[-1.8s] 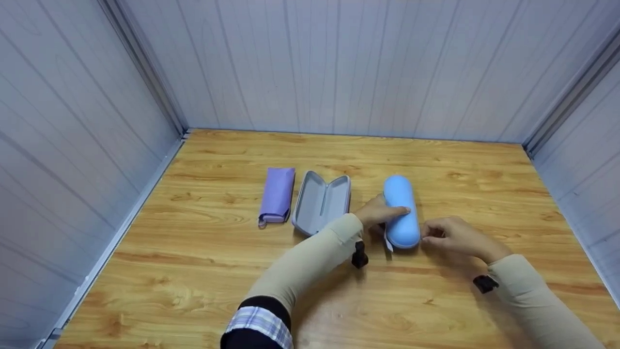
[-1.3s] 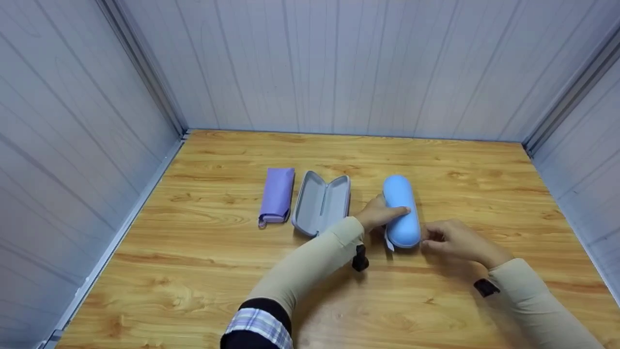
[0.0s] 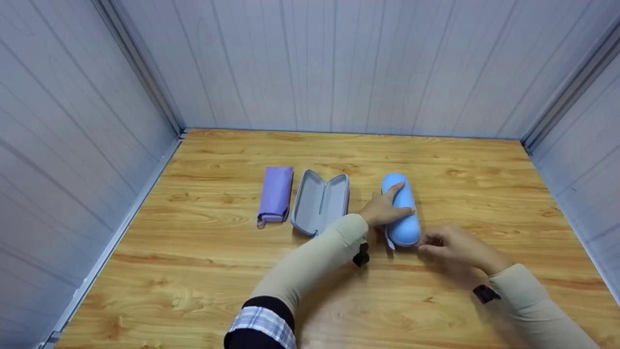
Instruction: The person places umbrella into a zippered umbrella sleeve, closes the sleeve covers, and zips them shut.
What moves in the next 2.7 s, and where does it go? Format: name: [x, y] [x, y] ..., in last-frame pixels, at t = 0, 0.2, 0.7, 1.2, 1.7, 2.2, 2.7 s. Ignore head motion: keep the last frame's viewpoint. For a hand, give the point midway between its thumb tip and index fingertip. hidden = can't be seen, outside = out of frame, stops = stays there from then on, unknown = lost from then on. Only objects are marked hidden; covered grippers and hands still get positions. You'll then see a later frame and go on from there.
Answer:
left hand: [406, 193] [406, 194] [406, 194] [395, 190] [390, 194] [390, 199] unknown
right hand: [417, 248] [413, 251] [407, 251] [415, 236] [411, 211] [398, 188] unknown

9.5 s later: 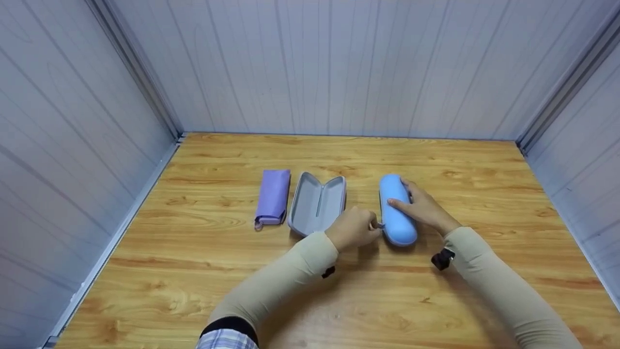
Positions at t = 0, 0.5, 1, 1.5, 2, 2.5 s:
left hand: [374, 228] [370, 222] [357, 211] [343, 204] [326, 193] unknown

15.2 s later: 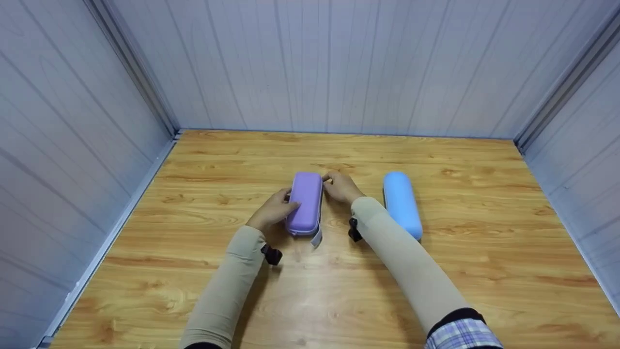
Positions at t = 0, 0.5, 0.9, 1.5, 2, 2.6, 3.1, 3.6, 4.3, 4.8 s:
right hand: [320, 180] [321, 180] [324, 175] [319, 171] [315, 172] [318, 172] [311, 170] [310, 168] [316, 181] [317, 188]

